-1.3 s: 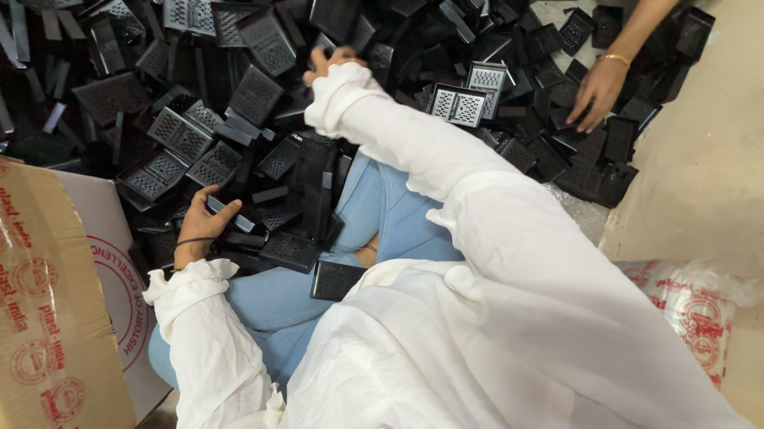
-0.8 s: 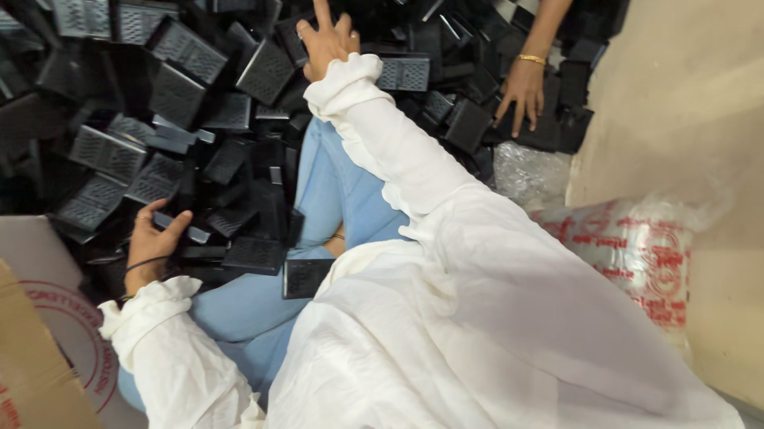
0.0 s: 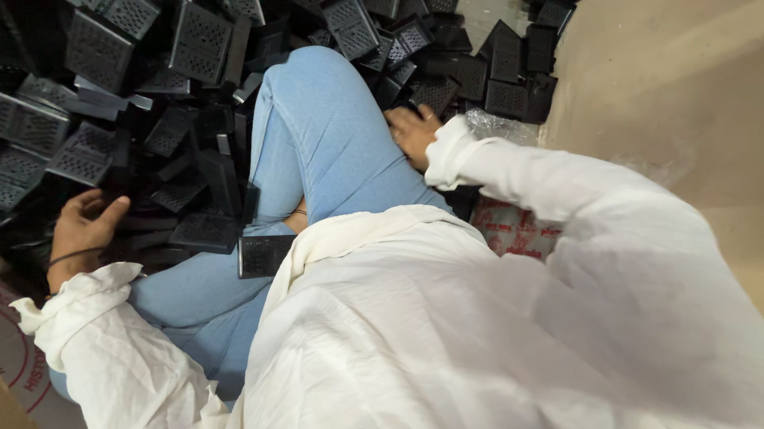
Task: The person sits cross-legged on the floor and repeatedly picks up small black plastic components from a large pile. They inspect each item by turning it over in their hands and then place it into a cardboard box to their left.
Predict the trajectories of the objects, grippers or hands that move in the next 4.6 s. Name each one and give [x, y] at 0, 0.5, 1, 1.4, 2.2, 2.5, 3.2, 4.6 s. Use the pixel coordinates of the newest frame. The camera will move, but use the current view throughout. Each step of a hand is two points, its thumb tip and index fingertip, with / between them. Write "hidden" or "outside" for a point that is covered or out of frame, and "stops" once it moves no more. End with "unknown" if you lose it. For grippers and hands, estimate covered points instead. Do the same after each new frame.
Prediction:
small black plastic component: [105, 207] [112, 219] [89, 225] [80, 229] [107, 224] stops
handful of black plastic components: hidden hidden hidden hidden [452, 198] [448, 142] [368, 29] hidden
left hand: [125, 197]/[96, 190] [118, 208]/[94, 205] [100, 216]/[83, 210] [101, 217]/[85, 210] [116, 216]/[102, 216] [116, 214]/[104, 215] [123, 213]/[106, 213] [123, 211]/[102, 211]
right hand: [411, 154]/[391, 126] [491, 97]/[478, 73] [428, 155]/[417, 143] [448, 167]/[449, 158] [463, 189]/[462, 186] [477, 135]/[477, 132] [366, 82]/[343, 43] [371, 47]/[369, 32]

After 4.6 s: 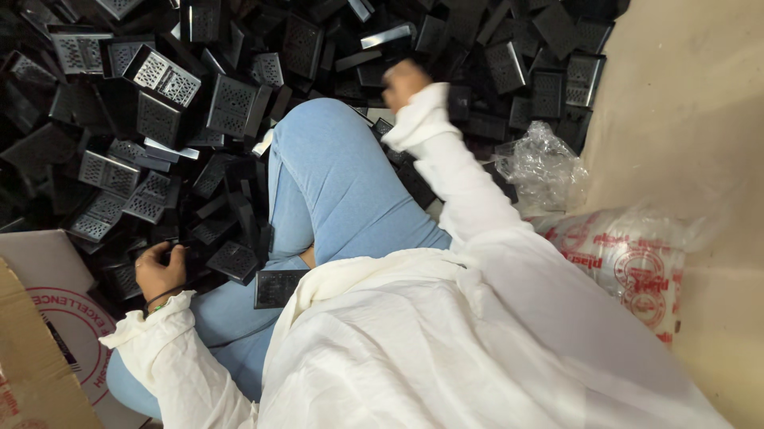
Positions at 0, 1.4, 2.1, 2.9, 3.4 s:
small black plastic component: [166, 250] [182, 260] [187, 258] [194, 256] [203, 245]
left hand: [181, 240]/[167, 239] [202, 249]/[181, 247] [207, 248]/[182, 246] [211, 245]/[186, 244] [219, 237]/[192, 233]
right hand: [391, 87]/[389, 73] [349, 120]/[349, 112] [362, 128]/[359, 117] [310, 119]/[295, 103] [258, 82]/[249, 62]

